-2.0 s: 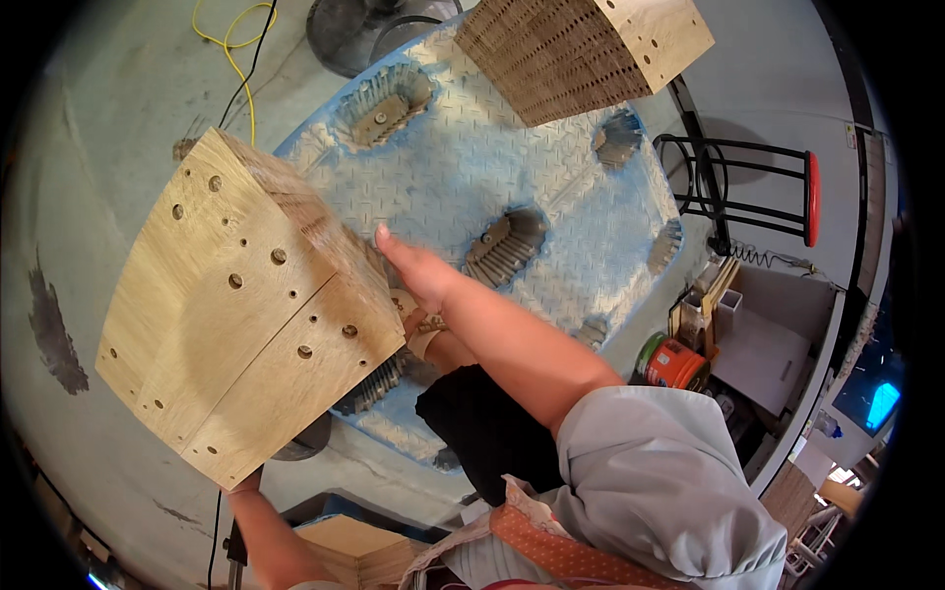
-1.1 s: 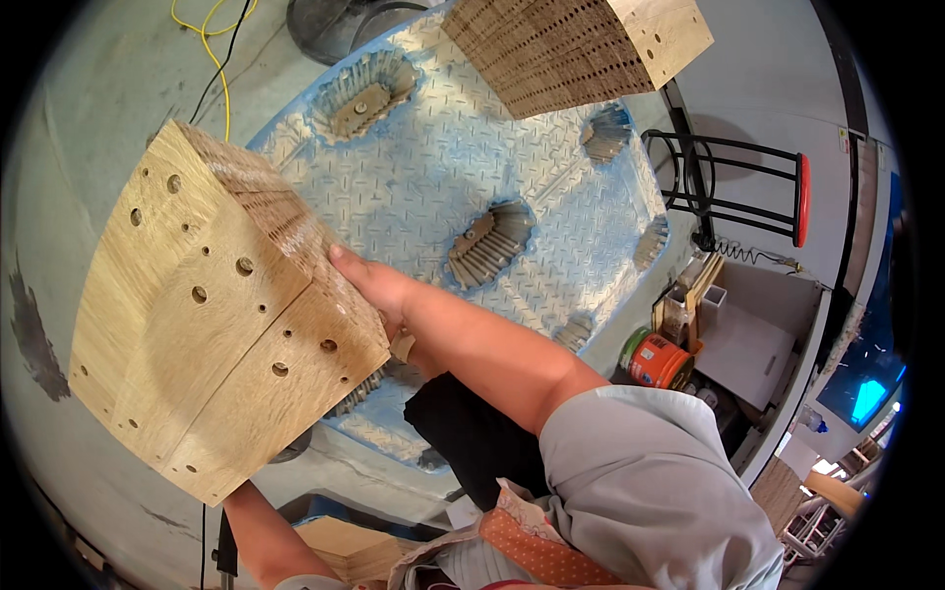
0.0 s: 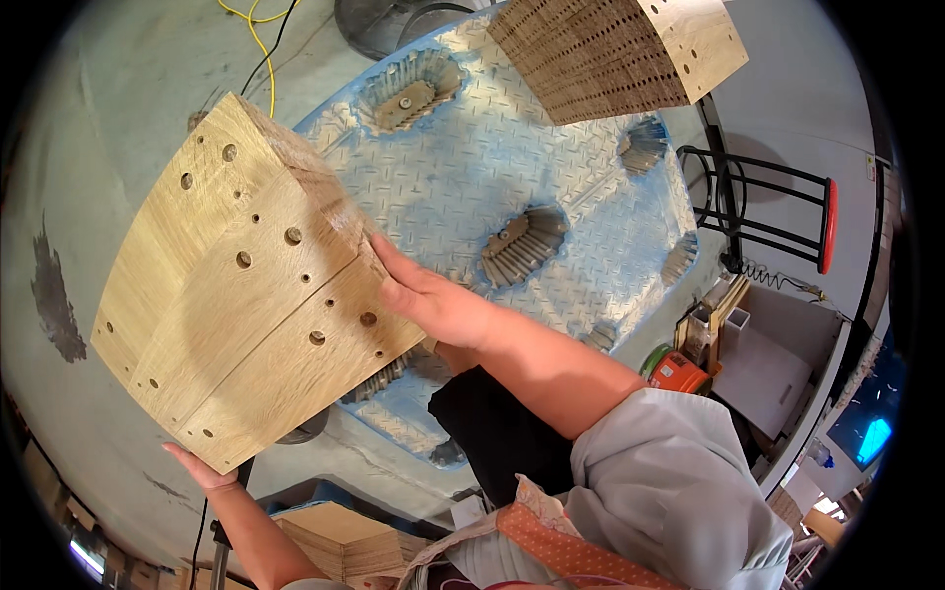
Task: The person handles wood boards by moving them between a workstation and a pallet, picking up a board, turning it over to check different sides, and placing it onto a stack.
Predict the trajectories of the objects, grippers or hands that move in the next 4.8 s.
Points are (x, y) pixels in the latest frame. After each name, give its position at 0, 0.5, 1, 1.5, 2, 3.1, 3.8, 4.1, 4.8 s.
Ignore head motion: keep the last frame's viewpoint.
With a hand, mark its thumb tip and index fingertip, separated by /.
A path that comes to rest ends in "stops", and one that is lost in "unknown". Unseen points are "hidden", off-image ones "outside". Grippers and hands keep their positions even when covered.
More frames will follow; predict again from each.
stack of drilled wood panels: (251, 283) (252, 284) (247, 285) (241, 293) (223, 324) (249, 294) (253, 292) (241, 300) (221, 317)
left hand: (164, 440)/(183, 408) (166, 437)/(180, 405) (154, 441)/(185, 403) (168, 429)/(180, 409) (313, 407)/(343, 366) (104, 392)/(138, 362) (102, 389)/(138, 353) (124, 423)/(150, 382) (281, 391)/(285, 361)
right hand: (382, 281)/(380, 237) (361, 291)/(376, 243) (352, 305)/(364, 229) (336, 267)/(350, 199) (145, 268)/(133, 198) (332, 180)/(319, 153) (309, 194)/(303, 146) (321, 145)/(303, 109) (181, 250)/(190, 214)

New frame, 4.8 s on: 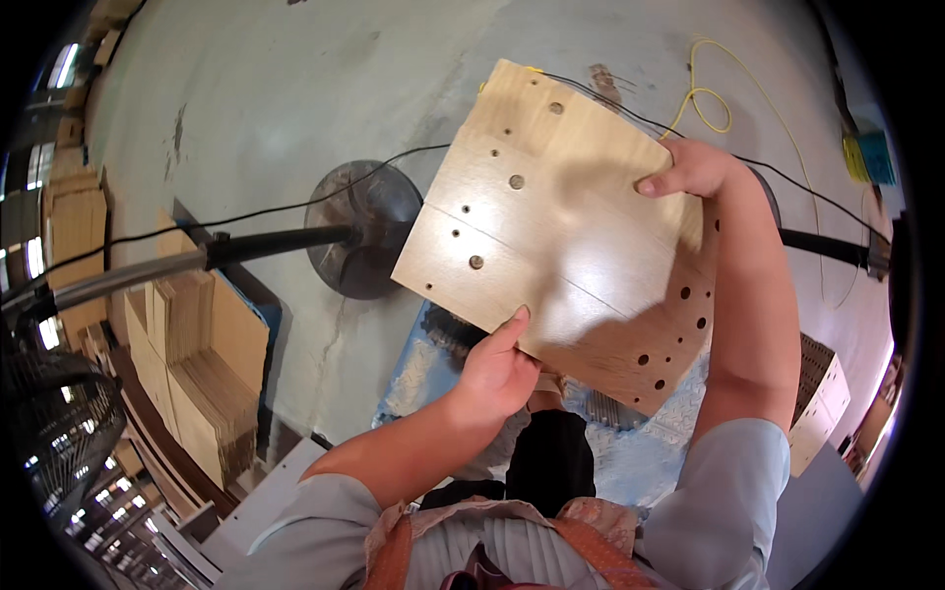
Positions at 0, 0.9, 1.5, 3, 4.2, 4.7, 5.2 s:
stack of drilled wood panels: (569, 229) (556, 232) (574, 240) (563, 217) (576, 232) (577, 236) (563, 249)
left hand: (521, 310)/(536, 297) (483, 287)/(501, 281) (398, 230)/(420, 217) (364, 213)/(382, 208) (404, 140)/(415, 138) (422, 101)/(432, 111) (427, 117)/(417, 120)
right hand: (644, 196)/(632, 168) (588, 134)/(591, 105) (687, 370)/(658, 334) (559, 421)/(564, 399) (679, 307)/(689, 285) (699, 275)/(706, 255) (716, 316)/(731, 294)

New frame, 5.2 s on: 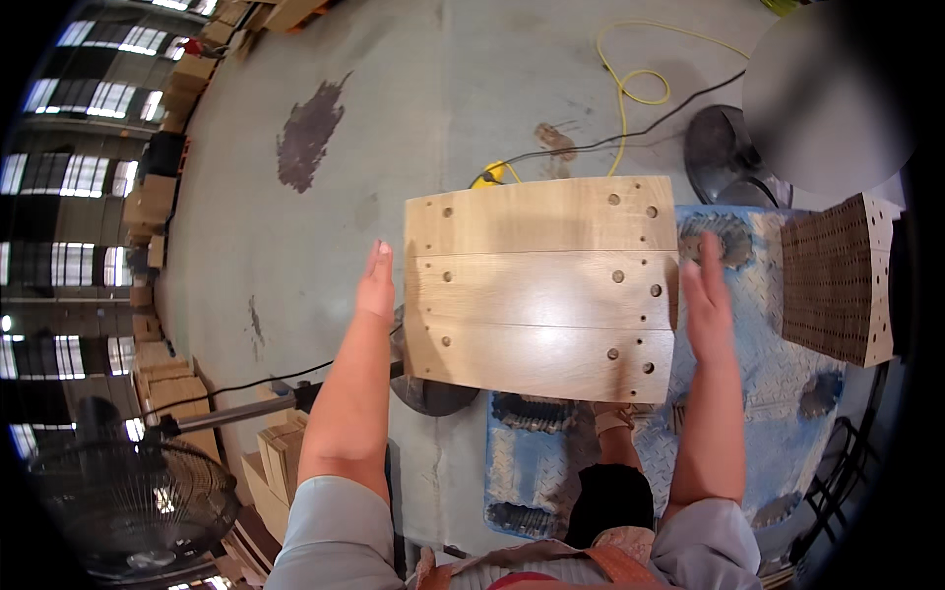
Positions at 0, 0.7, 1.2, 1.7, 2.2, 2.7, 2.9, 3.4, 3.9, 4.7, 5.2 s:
left hand: (393, 258)/(398, 260) outside outside unknown
right hand: (689, 272)/(704, 240) (629, 558)/(641, 533) outside/(659, 568) (738, 565)/(741, 547) outside unknown

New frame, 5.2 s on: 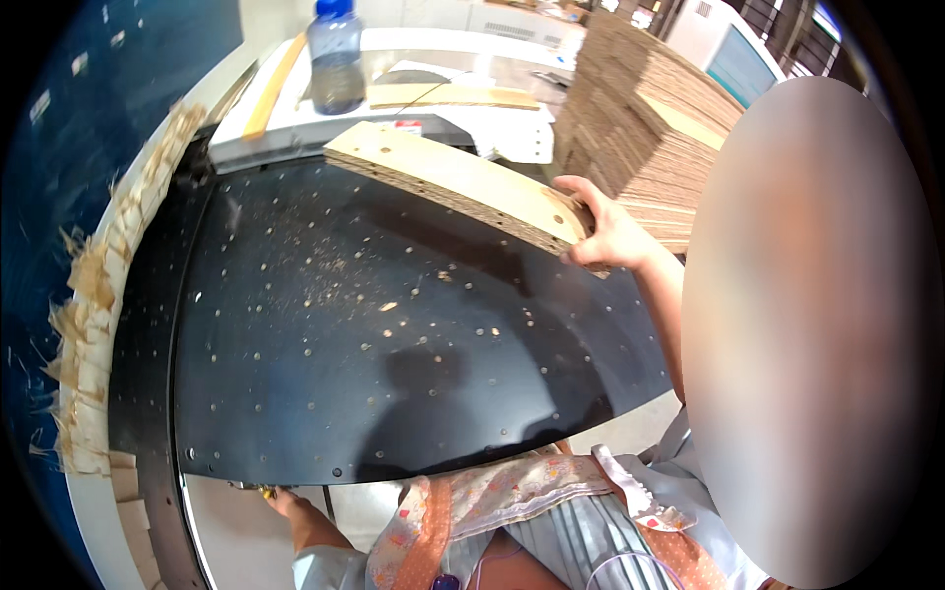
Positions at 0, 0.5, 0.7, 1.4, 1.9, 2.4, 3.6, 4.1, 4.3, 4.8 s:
pair of drilled wood boards: (465, 184) (571, 207) (607, 211) (607, 227) (555, 259) (545, 316) (543, 306) (539, 311) (549, 314) (563, 321)
yellow air blow gun: (266, 491) (275, 537) (467, 527) (423, 535) (252, 550) hidden (161, 483) (178, 487) stops
left hand: (272, 481)/(263, 483) (290, 526)/(293, 520) (444, 518)/(441, 501) (405, 533)/(382, 532) (250, 550)/(234, 549) (245, 451)/(228, 433) (176, 472)/(162, 463) (252, 488)/(258, 499) (343, 489)/(345, 491) (466, 299)/(464, 289)
right hand: (570, 256)/(560, 182) (645, 285)/(639, 203) (663, 289)/(657, 208) (666, 300)/(661, 217) (610, 315)/(612, 255) (593, 363)/(587, 307) (628, 361)/(649, 320) (607, 365)/(626, 297) (569, 340)/(577, 275) (695, 225)/(704, 218)

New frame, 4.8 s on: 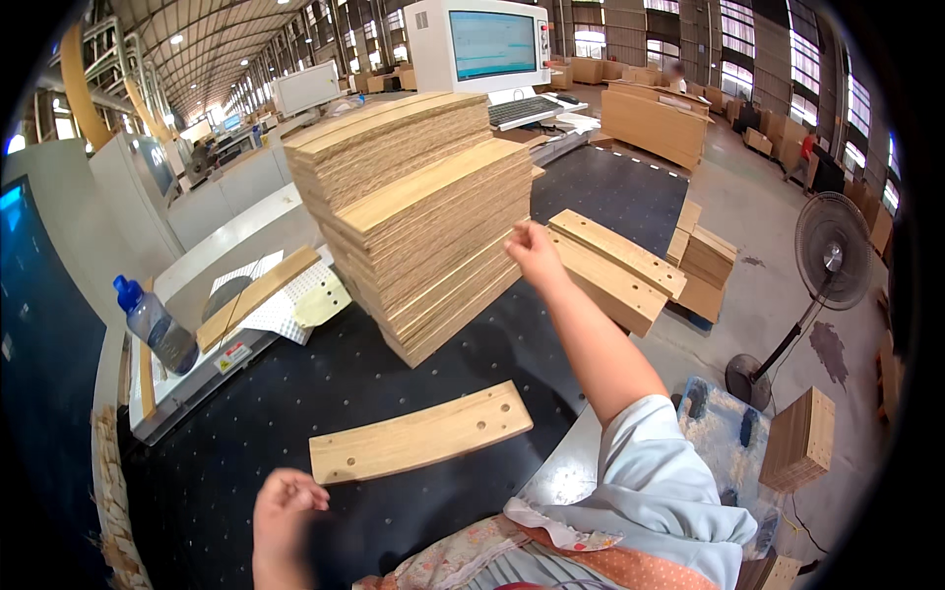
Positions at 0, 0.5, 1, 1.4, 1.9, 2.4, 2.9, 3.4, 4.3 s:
plain wood board: hidden hidden (407, 235) (378, 438) (346, 527) (257, 468) (209, 511) (216, 522) (205, 516)
plain wood board: (431, 181) (418, 190) (406, 219) (374, 427) (340, 523) (262, 468) (227, 480) (235, 451) (212, 499)
left hand: (310, 486)/(309, 478) (308, 242)/(309, 251) (263, 296)/(258, 289) (271, 526)/(244, 502) (315, 582)/(269, 531) (285, 521)/(253, 456) (232, 547)/(240, 485) (219, 553)/(226, 492) (224, 541)/(229, 491)
right hand: (504, 247)/(514, 228) (511, 166)/(516, 143) (502, 194)/(501, 175) (474, 349)/(462, 327) (401, 476)/(388, 462) (305, 487)/(306, 411) (312, 544)/(272, 494) (325, 486)/(282, 481) (281, 552)/(249, 501)

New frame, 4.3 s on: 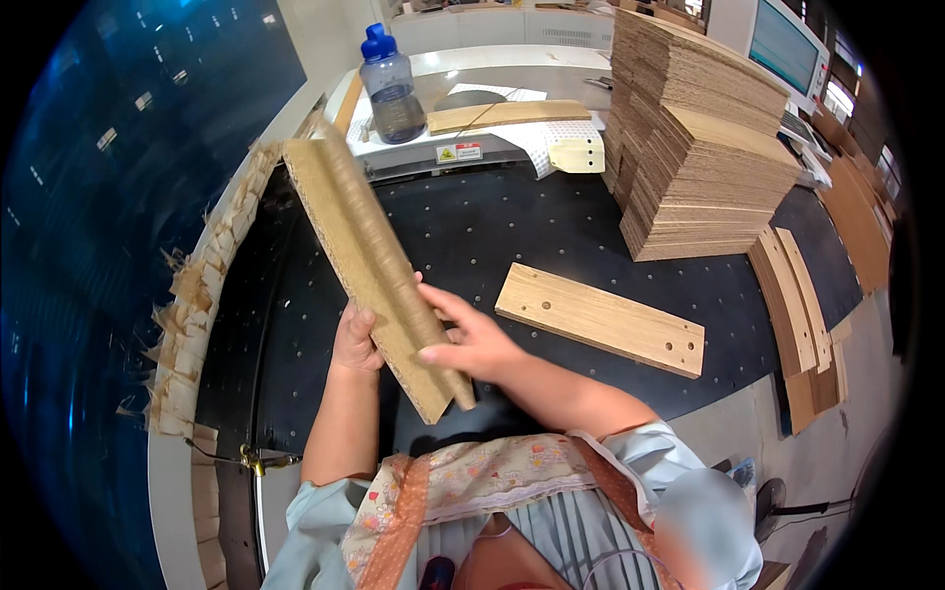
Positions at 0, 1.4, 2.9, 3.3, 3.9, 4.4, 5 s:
plain wood board: (359, 280) (336, 256) (337, 276) (371, 299) (373, 294) (370, 316) (344, 357)
plain wood board: (390, 265) (417, 237) (417, 242) (413, 285) (408, 274) (480, 92) (381, 301)
left hand: (371, 316)/(401, 268) (362, 363)/(391, 274) (355, 264)/(398, 243) (407, 278)/(436, 265) (404, 277)/(425, 267) (363, 272)/(409, 265) (370, 250)/(414, 242)
right hand: (428, 356)/(420, 289) (483, 383)/(441, 311) (497, 331)/(421, 297) (452, 308)/(433, 290) (432, 288)/(428, 280) (463, 164)/(461, 140) (423, 267)/(388, 250)

